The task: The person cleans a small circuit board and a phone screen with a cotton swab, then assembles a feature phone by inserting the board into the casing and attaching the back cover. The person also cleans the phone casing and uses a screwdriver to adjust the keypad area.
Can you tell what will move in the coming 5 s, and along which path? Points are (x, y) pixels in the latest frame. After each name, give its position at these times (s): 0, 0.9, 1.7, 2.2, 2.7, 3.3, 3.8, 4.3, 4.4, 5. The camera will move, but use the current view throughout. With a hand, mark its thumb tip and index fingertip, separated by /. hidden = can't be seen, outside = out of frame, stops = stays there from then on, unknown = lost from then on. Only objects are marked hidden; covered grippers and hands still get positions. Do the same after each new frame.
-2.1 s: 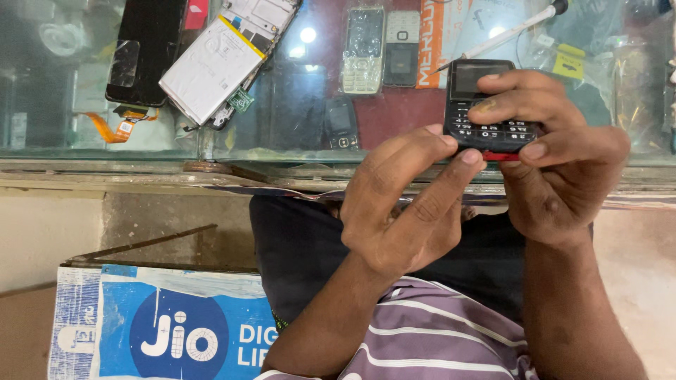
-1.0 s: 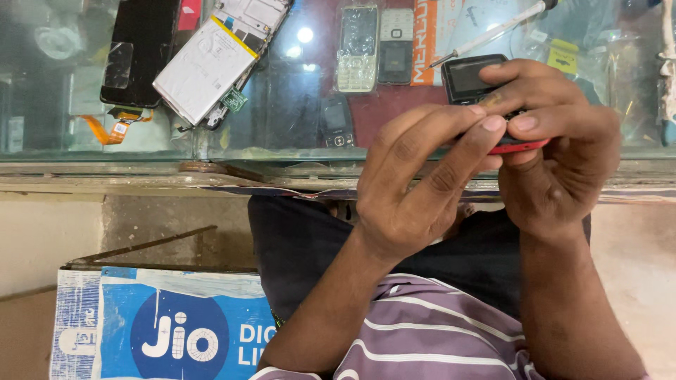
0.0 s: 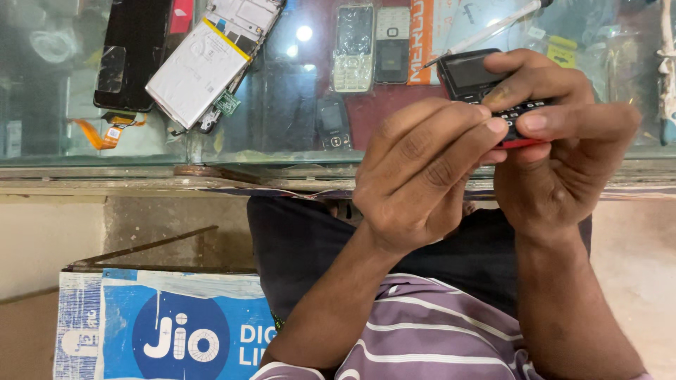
black and red feature phone: (491, 98) (485, 87) (484, 85) (486, 84) (466, 94) (407, 81) (384, 78) (370, 70) (372, 70) (368, 66)
white screwdriver with black cap: (489, 31) (489, 31) (489, 31) (489, 31) (489, 31) (489, 31) (489, 71) (517, 90) (542, 93) (518, 153)
left hand: (501, 145)/(497, 121) (500, 135)/(490, 105) (484, 134)/(456, 106) (484, 134)/(475, 100) (456, 127)/(458, 104) (408, 118)/(421, 89) (396, 112)/(399, 86) (383, 111)/(391, 77) (384, 113)/(393, 76) (390, 104)/(399, 68)
right hand: (527, 155)/(533, 123) (506, 139)/(536, 101) (492, 140)/(544, 94) (502, 135)/(502, 98) (496, 150)/(499, 103) (643, 138)/outside (496, 81)/(498, 66) (508, 96)/(529, 90) (531, 96)/(553, 83) (505, 153)/(527, 145)

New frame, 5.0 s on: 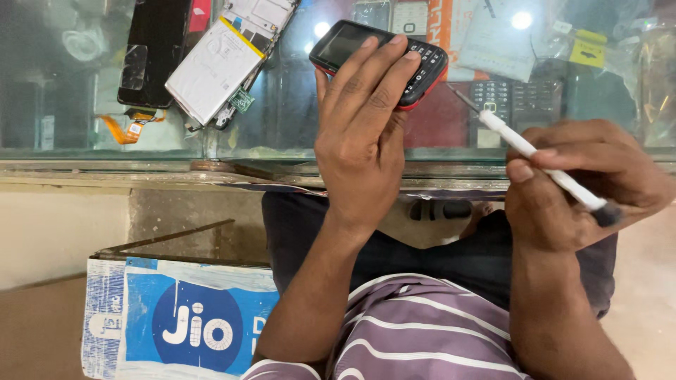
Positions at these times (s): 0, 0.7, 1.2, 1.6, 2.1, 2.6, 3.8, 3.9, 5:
black and red feature phone: (380, 63) (389, 66) (391, 66) (389, 64) (384, 65) (387, 64) (385, 66) (386, 67) (411, 68)
white screwdriver with black cap: (537, 156) (500, 179) (504, 174) (496, 176) (521, 180) (504, 180) (502, 180) (503, 181) (470, 112)
left hand: (403, 102)/(412, 66) (404, 107)/(421, 73) (412, 108)/(428, 74) (411, 109)/(430, 68) (407, 104)/(428, 67) (408, 107)/(426, 70) (413, 107)/(438, 72) (413, 107)/(437, 73) (408, 136)/(395, 74)
right hand: (524, 156)/(549, 148) (500, 154)/(503, 138) (486, 141)/(500, 139) (478, 148)/(497, 150) (510, 168)/(519, 153) (481, 151)/(500, 150) (493, 138)/(502, 143) (501, 140)/(508, 142) (424, 141)/(447, 100)

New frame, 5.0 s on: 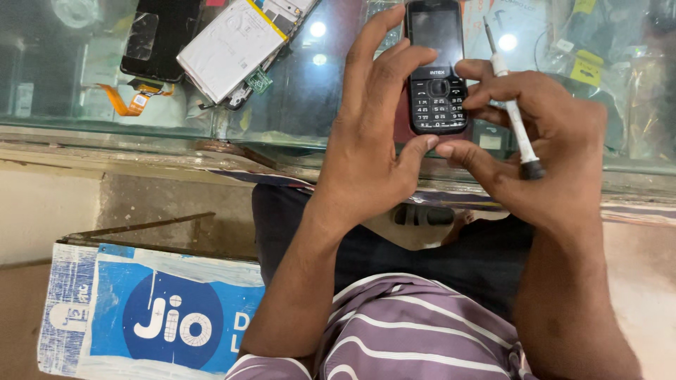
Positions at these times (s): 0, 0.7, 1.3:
left hand: (423, 135)/(424, 70) (434, 139)/(418, 71) (426, 142)/(427, 102)
right hand: (442, 140)/(470, 100) (460, 126)/(479, 102) (459, 124)/(478, 100)

